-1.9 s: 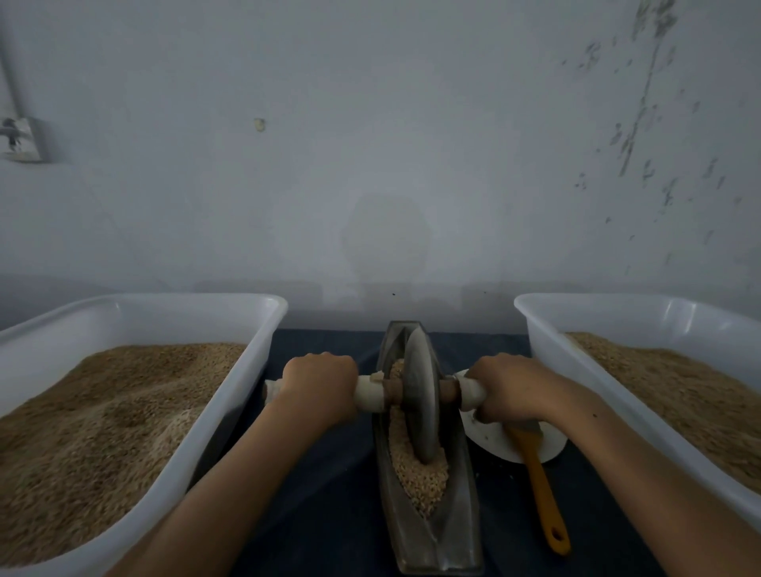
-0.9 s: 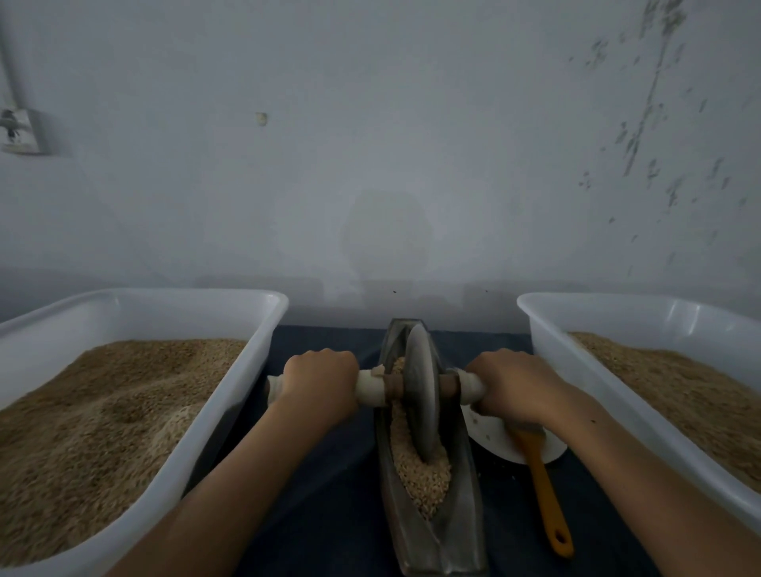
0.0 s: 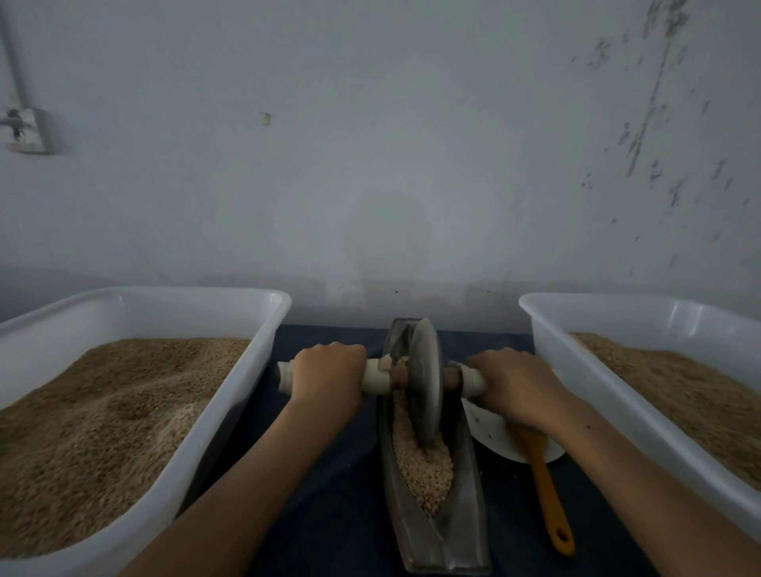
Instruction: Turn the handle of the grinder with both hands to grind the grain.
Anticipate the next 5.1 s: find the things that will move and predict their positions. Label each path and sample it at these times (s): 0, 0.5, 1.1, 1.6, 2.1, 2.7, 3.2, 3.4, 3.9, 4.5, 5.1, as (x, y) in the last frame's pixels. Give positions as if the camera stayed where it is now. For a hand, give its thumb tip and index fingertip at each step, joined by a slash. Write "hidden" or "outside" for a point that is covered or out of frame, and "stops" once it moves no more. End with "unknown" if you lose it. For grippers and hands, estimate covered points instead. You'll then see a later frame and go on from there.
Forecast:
metal grinding wheel with axle handles: (424, 378) (426, 392) (428, 393) (422, 379) (423, 386) (426, 393) (423, 384) (426, 392) (423, 384) (425, 377) (425, 389)
left hand: (353, 377)/(352, 360) (352, 388)/(348, 369) (356, 392)/(348, 372) (354, 380)/(351, 366) (352, 383)/(349, 367) (353, 400)/(346, 375) (355, 382)/(350, 366) (353, 403)/(346, 376) (354, 383)/(349, 367) (356, 377)/(355, 361) (353, 388)/(348, 370)
right hand: (469, 385)/(472, 390) (477, 419)/(476, 402) (478, 423)/(476, 403) (470, 387)/(474, 389) (476, 402)/(475, 394) (480, 419)/(478, 405) (473, 394)/(475, 394) (480, 416)/(474, 402) (473, 390)/(474, 392) (474, 383)/(473, 385) (478, 412)/(474, 398)

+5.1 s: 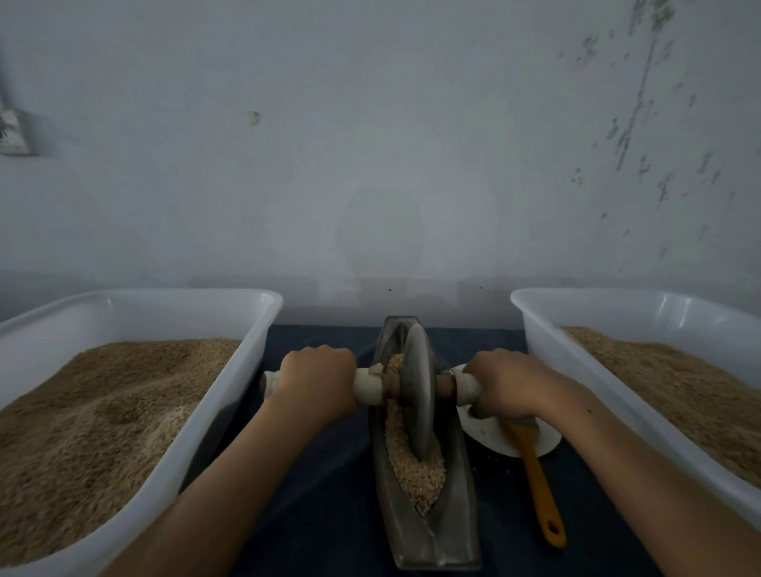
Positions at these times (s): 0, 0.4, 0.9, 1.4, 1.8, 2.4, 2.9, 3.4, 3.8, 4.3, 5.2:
left hand: (345, 387)/(340, 369) (345, 379)/(342, 364) (345, 379)/(343, 365) (344, 400)/(338, 375) (351, 373)/(348, 359) (359, 382)/(349, 367) (353, 406)/(342, 379) (352, 382)/(345, 366) (352, 382)/(347, 365) (352, 395)/(344, 372) (346, 400)/(339, 374)
right hand: (470, 408)/(467, 395) (466, 398)/(467, 390) (464, 381)/(467, 386) (472, 417)/(469, 403) (460, 373)/(464, 377) (461, 383)/(464, 384) (468, 409)/(466, 395) (463, 396)/(464, 387) (463, 403)/(467, 395) (470, 421)/(465, 398) (472, 416)/(466, 396)

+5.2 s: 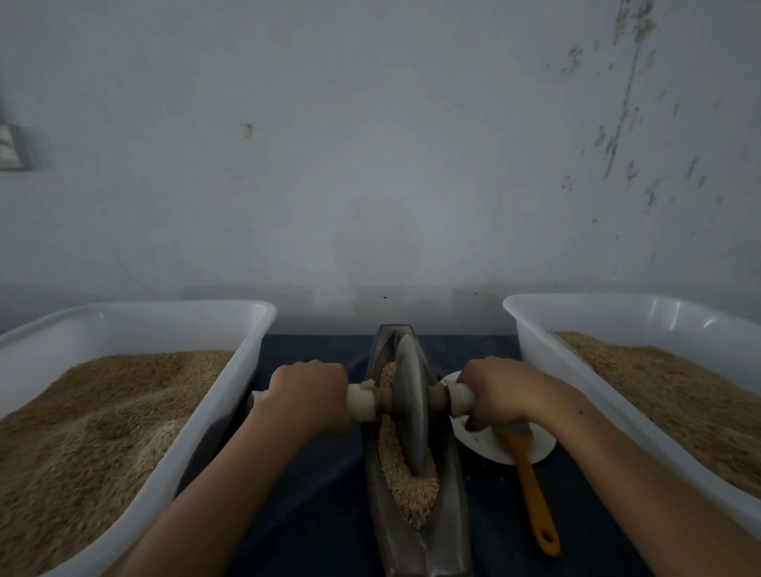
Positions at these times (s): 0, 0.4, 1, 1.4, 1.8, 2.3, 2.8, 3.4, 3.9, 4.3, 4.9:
metal grinding wheel with axle handles: (410, 400) (406, 383) (406, 384) (404, 398) (403, 383) (411, 395) (409, 398) (407, 390) (404, 381) (408, 400) (407, 393)
left hand: (339, 411)/(332, 384) (346, 383)/(340, 369) (340, 382)/(338, 373) (336, 423)/(331, 394) (340, 385)/(333, 374) (338, 396)/(332, 379) (336, 413)/(331, 386) (336, 392)/(329, 376) (337, 386)/(335, 373) (332, 416)/(327, 384) (335, 401)/(327, 381)
right hand: (466, 424)/(459, 404) (459, 380)/(457, 384) (459, 383)/(459, 384) (460, 409)/(460, 398) (449, 377)/(455, 381) (456, 416)/(459, 403) (465, 418)/(464, 403) (456, 405)/(459, 394) (448, 379)/(456, 383) (466, 427)/(463, 404) (457, 406)/(459, 399)

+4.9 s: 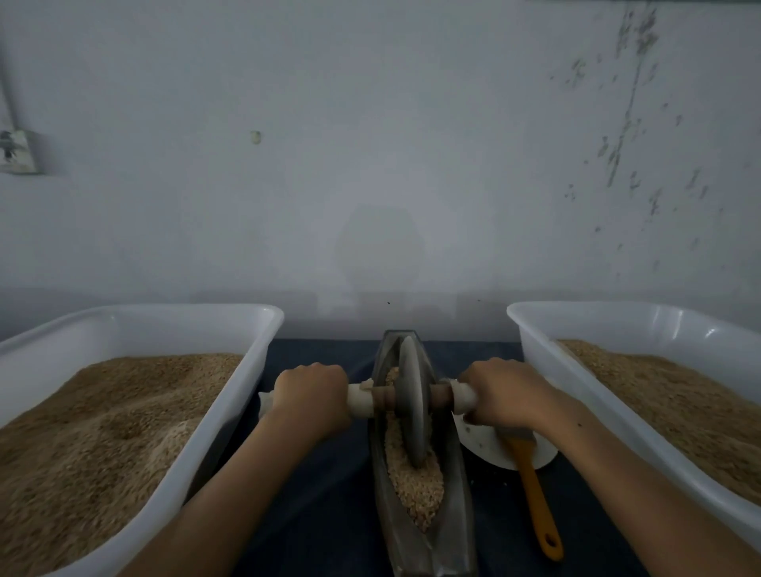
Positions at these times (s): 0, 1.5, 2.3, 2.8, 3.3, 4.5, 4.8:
left hand: (341, 405)/(334, 385) (342, 413)/(335, 389) (342, 424)/(335, 396) (346, 395)/(340, 380) (346, 389)/(339, 373) (341, 422)/(334, 394) (346, 385)/(345, 369)
right hand: (461, 412)/(464, 404) (467, 416)/(469, 404) (467, 417)/(463, 403) (460, 392)/(465, 395) (458, 383)/(461, 388) (470, 415)/(465, 403) (462, 385)/(463, 389)

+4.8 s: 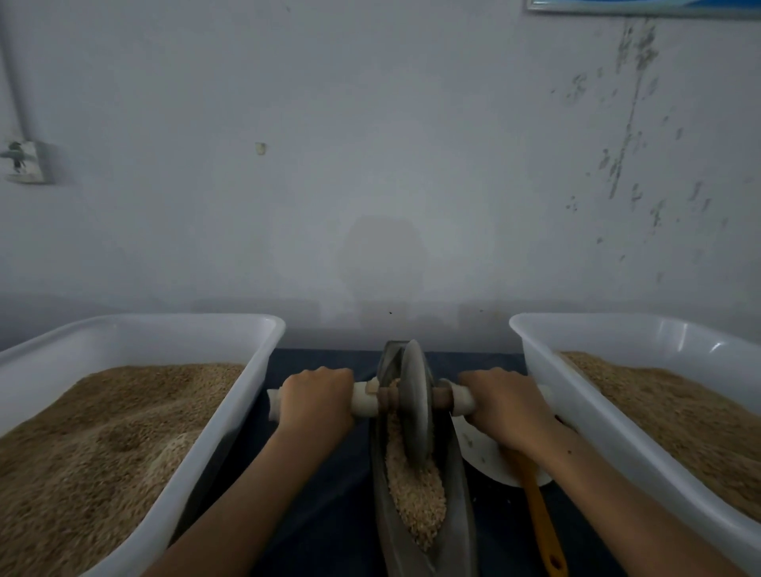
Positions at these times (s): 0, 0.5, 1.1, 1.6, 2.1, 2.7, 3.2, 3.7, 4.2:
metal grinding wheel with axle handles: (415, 399) (417, 412) (417, 417) (412, 407) (416, 398) (416, 409) (414, 413) (409, 402) (414, 404)
left hand: (347, 398)/(346, 381) (343, 415)/(337, 397) (344, 427)/(337, 402) (345, 415)/(337, 399) (349, 397)/(344, 381) (343, 410)/(336, 394) (342, 426)/(336, 405) (346, 409)/(340, 394) (345, 407)/(340, 392)
right hand: (465, 398)/(465, 403) (469, 429)/(467, 419) (471, 442)/(470, 426) (463, 413)/(464, 413) (459, 404)/(463, 408) (463, 426)/(465, 421) (469, 436)/(466, 417) (458, 402)/(463, 405) (461, 406)/(464, 409)

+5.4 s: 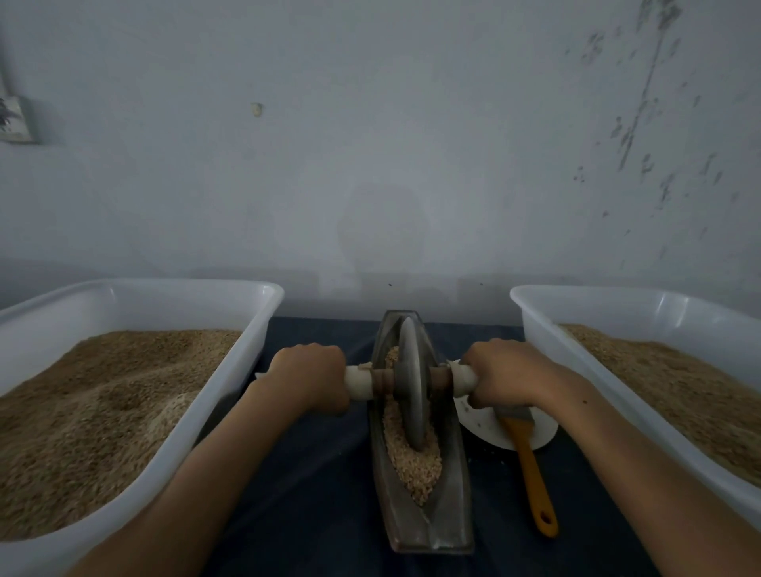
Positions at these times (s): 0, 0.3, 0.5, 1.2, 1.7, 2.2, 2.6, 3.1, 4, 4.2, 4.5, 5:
metal grinding wheel with axle handles: (411, 381) (412, 366) (410, 375) (413, 375) (412, 367) (413, 378) (409, 372) (409, 368) (409, 373) (409, 382) (412, 364) (414, 378)
left hand: (342, 399)/(335, 372) (349, 367)/(344, 353) (342, 382)/(334, 366) (343, 379)/(337, 363) (344, 365)/(339, 353) (342, 385)/(335, 368) (343, 379)/(336, 365) (344, 372)/(341, 358) (341, 378)/(335, 362) (340, 399)/(333, 373) (345, 361)/(343, 347) (341, 379)/(335, 364)
right hand: (467, 398)/(466, 385) (461, 367)/(464, 373) (465, 386)/(467, 385) (462, 393)/(463, 387) (460, 370)/(463, 373) (465, 401)/(465, 387) (460, 375)/(463, 376) (457, 370)/(462, 374) (461, 381)/(464, 381) (465, 402)/(466, 386) (456, 366)/(465, 371) (468, 403)/(471, 393)

